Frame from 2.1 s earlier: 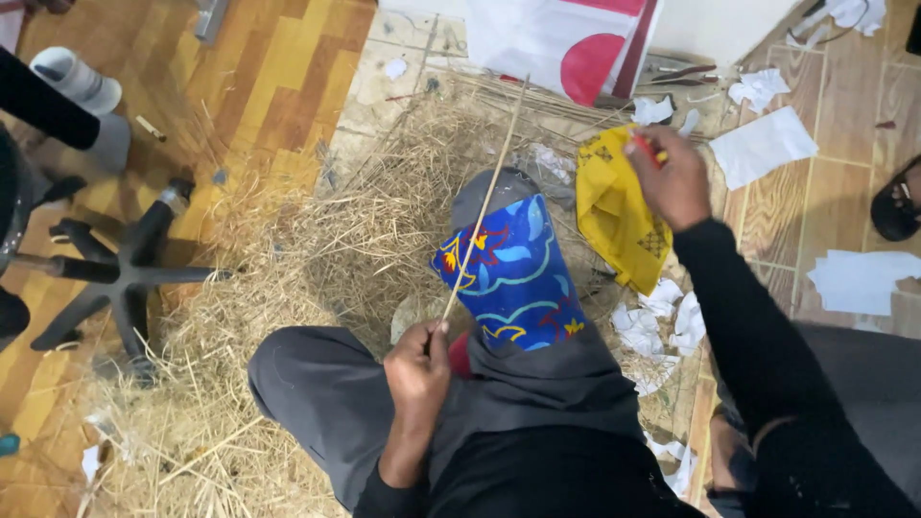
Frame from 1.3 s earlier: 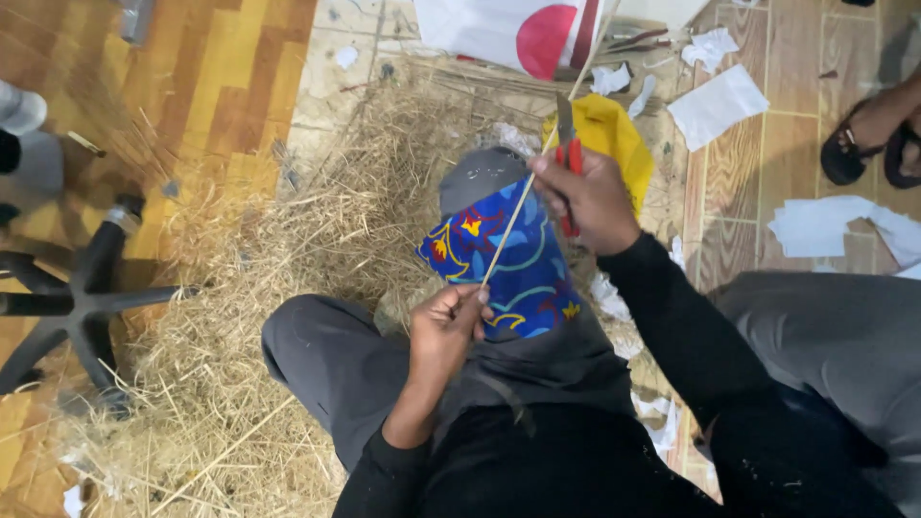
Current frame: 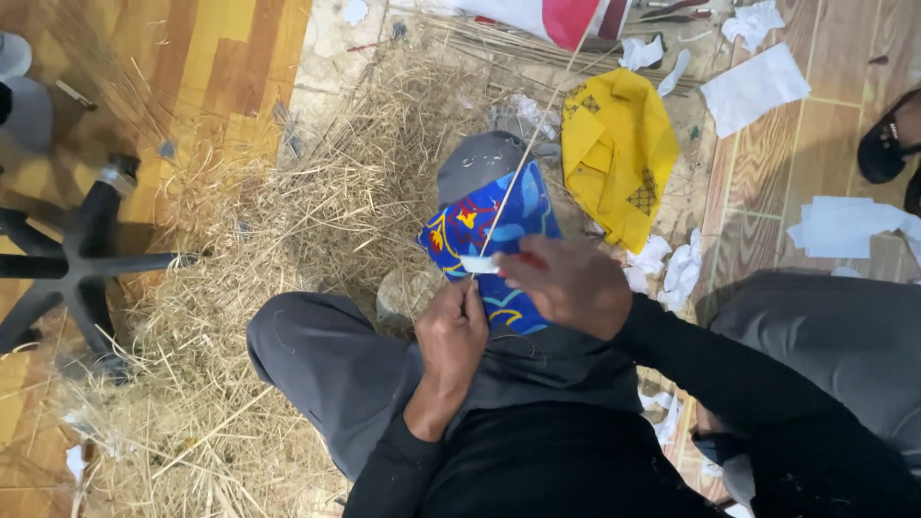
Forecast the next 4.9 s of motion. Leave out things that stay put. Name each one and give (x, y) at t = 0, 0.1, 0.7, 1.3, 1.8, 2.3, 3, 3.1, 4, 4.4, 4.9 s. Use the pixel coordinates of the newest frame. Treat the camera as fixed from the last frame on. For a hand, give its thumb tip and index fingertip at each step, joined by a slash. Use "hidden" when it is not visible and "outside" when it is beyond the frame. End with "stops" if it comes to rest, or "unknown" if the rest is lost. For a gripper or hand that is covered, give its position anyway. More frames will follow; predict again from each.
thin bamboo stick: (515, 176) (510, 190) (509, 196) (498, 206) (506, 186) (506, 189) (507, 204) (503, 209) (421, 167) (410, 162) (382, 161)
red utility knife: (524, 262) (543, 220) (544, 213) (523, 243) (526, 213) (522, 246) (581, 146) (599, 130) (499, 300) (487, 282) (463, 329)
left hand: (472, 284)/(474, 284) (466, 288)/(471, 287) (456, 313)/(457, 319) (444, 336)/(445, 331) (464, 306)/(472, 309) (464, 299)/(464, 303) (461, 320)/(462, 323) (455, 329)/(454, 324) (429, 223)/(430, 218) (414, 197)/(414, 194) (380, 173)/(383, 173)
right hand: (510, 277)/(495, 262) (533, 233)/(521, 210) (533, 223)/(526, 212) (526, 260)/(484, 229) (527, 222)/(518, 197) (521, 253)/(510, 238) (582, 150)/(579, 129) (596, 132)/(598, 108) (477, 321)/(477, 315) (461, 297)/(446, 274) (440, 350)/(439, 323)

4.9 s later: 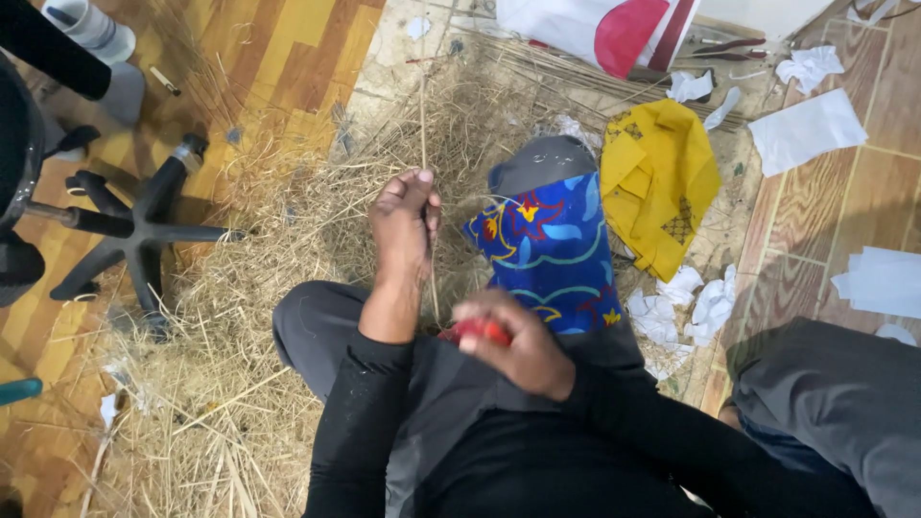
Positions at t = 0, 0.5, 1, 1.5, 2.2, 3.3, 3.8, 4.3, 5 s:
thin bamboo stick: (424, 161) (416, 173) (453, 217) (550, 198) (525, 224) (514, 239) (517, 236) (519, 226) (511, 254)
red utility knife: (482, 331) (487, 317) (523, 319) (565, 243) (567, 226) (549, 259) (555, 227) (555, 240) (549, 251)
left hand: (422, 172)/(425, 173) (411, 171)/(414, 173) (447, 248)/(450, 245) (510, 282)/(515, 285) (472, 345)/(478, 347) (490, 289)/(500, 293) (508, 257)/(512, 265) (507, 250)/(509, 258) (497, 290)/(501, 298)
right hand: (458, 347)/(460, 322) (448, 328)/(452, 329) (491, 348)/(489, 280) (557, 257)/(541, 240) (568, 230)/(553, 210) (538, 273)/(522, 257) (554, 233)/(536, 210) (545, 254)/(530, 241) (544, 256)/(536, 251)

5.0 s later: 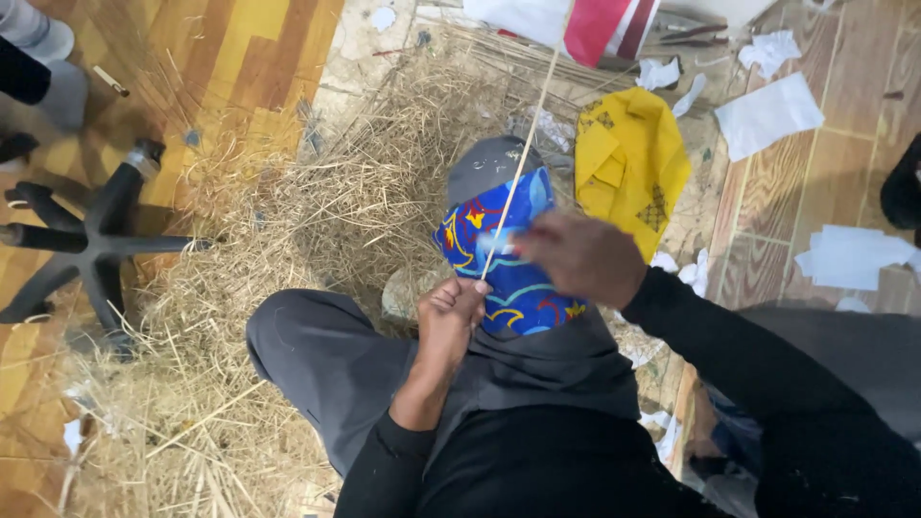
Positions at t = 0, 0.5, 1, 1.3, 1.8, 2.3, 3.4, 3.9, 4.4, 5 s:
thin bamboo stick: (494, 249) (492, 257) (488, 263) (488, 270) (486, 271) (483, 279) (464, 317) (478, 292) (491, 261) (511, 258)
red utility knife: (532, 243) (535, 227) (536, 233) (556, 193) (546, 192) (532, 243) (527, 223) (572, 189) (542, 239) (581, 225)
left hand: (482, 286)/(486, 293) (482, 292)/(486, 300) (481, 294)/(485, 302) (481, 298)/(484, 307) (475, 305)/(480, 313) (473, 311)/(478, 319) (464, 330)/(469, 341) (470, 305)/(481, 308) (484, 296)/(486, 292) (486, 301)/(499, 304)
right hand: (528, 249)/(519, 244) (527, 231)/(523, 219) (530, 247)/(515, 236) (544, 205)/(541, 193) (542, 202)/(529, 186) (521, 254)/(510, 245) (511, 229)/(522, 216) (570, 195)/(561, 174) (539, 246)/(522, 226) (555, 235)/(556, 216)

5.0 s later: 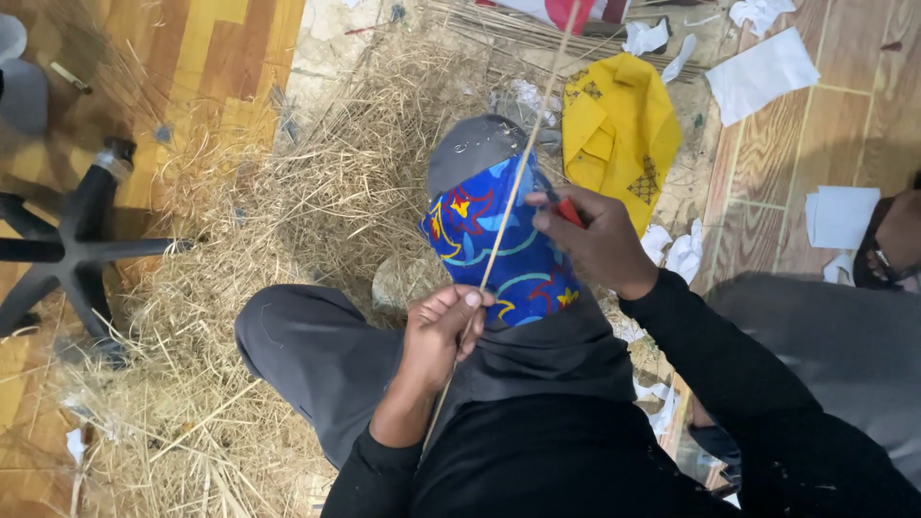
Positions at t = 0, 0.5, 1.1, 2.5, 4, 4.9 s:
thin bamboo stick: (497, 248) (506, 238) (488, 236) (484, 237) (485, 249) (500, 223)
red utility knife: (566, 210) (547, 199) (522, 258) (513, 251) (564, 119) (543, 240)
left hand: (473, 293)/(487, 295) (483, 293)/(493, 294) (474, 279)/(479, 280) (471, 288)/(470, 282) (464, 316)/(463, 302) (475, 303)/(483, 300)
right hand: (539, 222)/(539, 202) (513, 207)/(527, 219) (516, 271)/(504, 262) (511, 260)/(498, 249) (575, 122)/(562, 109) (518, 257)/(508, 226)

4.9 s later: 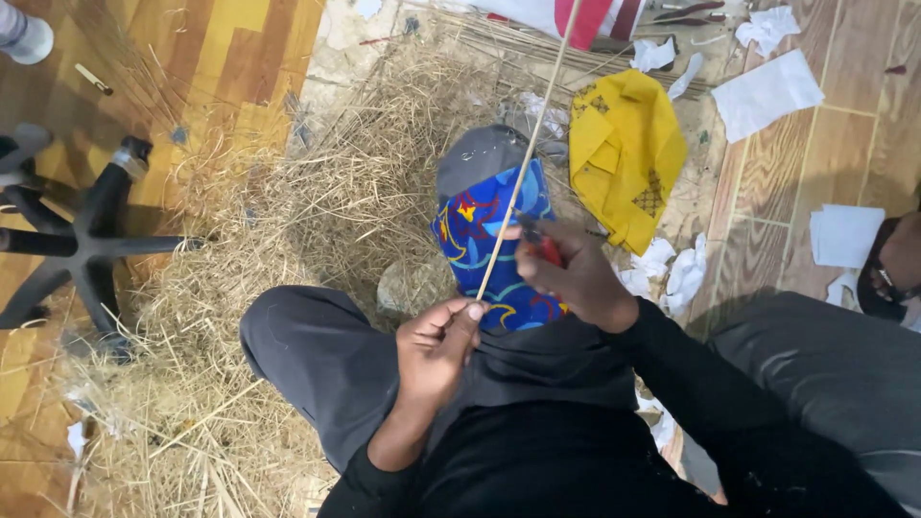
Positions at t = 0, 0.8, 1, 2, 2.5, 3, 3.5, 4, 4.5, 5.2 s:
thin bamboo stick: (504, 230) (495, 236) (493, 239) (483, 245) (482, 252) (478, 262) (493, 232) (525, 233) (537, 224) (501, 250)
red utility knife: (545, 249) (525, 263) (526, 255) (512, 268) (531, 229) (542, 188) (584, 196) (549, 259) (556, 254) (541, 259)
left hand: (476, 309)/(484, 307) (481, 275)/(488, 275) (481, 273)/(485, 277) (469, 287)/(472, 291) (465, 294)/(471, 293) (466, 305)/(464, 301) (464, 311)/(468, 314) (488, 313)/(491, 299) (489, 304)/(492, 291) (483, 281)/(492, 278)
right hand: (520, 265)/(511, 233) (527, 270)/(509, 249) (524, 271)/(500, 254) (509, 277)/(493, 268) (522, 238)/(523, 232) (539, 190)/(546, 196) (556, 198)/(556, 200) (519, 255)/(521, 266) (525, 253)/(524, 256) (531, 274)/(511, 259)

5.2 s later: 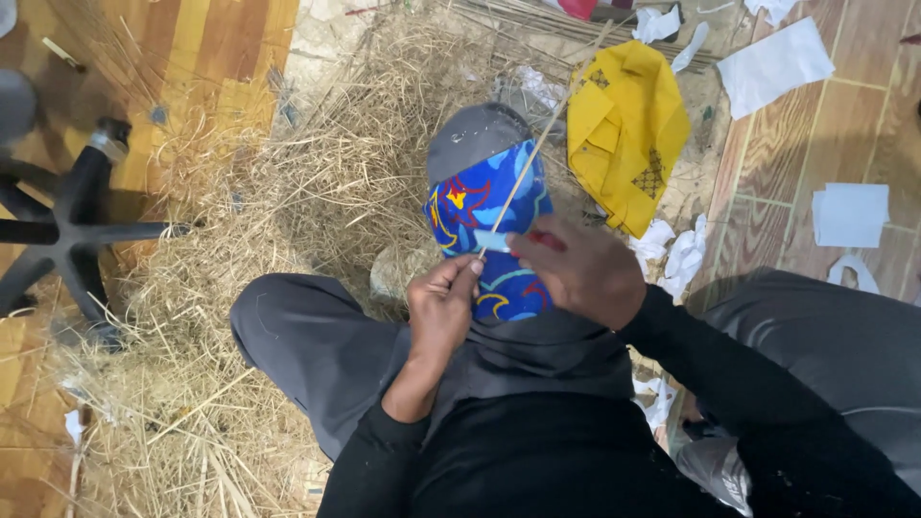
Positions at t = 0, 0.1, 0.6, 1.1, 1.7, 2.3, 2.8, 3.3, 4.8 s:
thin bamboo stick: (494, 233) (491, 237) (504, 215) (516, 212) (524, 212) (498, 226) (493, 235) (479, 256) (520, 227)
red utility knife: (534, 242) (527, 255) (552, 227) (536, 240) (545, 235) (551, 234) (529, 245) (524, 242) (540, 253)
left hand: (476, 265)/(485, 262) (475, 267)/(484, 263) (481, 281)/(479, 269) (493, 276)/(493, 263) (488, 280)/(490, 274) (482, 270)/(478, 261) (484, 267)/(486, 265) (477, 269)/(479, 268) (487, 311)/(482, 301)
right hand: (525, 258)/(504, 242) (517, 269)/(504, 255) (515, 237)/(515, 225) (508, 248)/(507, 250) (516, 244)/(514, 238) (553, 238)/(540, 205) (522, 256)/(501, 245) (511, 253)/(506, 243) (507, 265)/(497, 263)

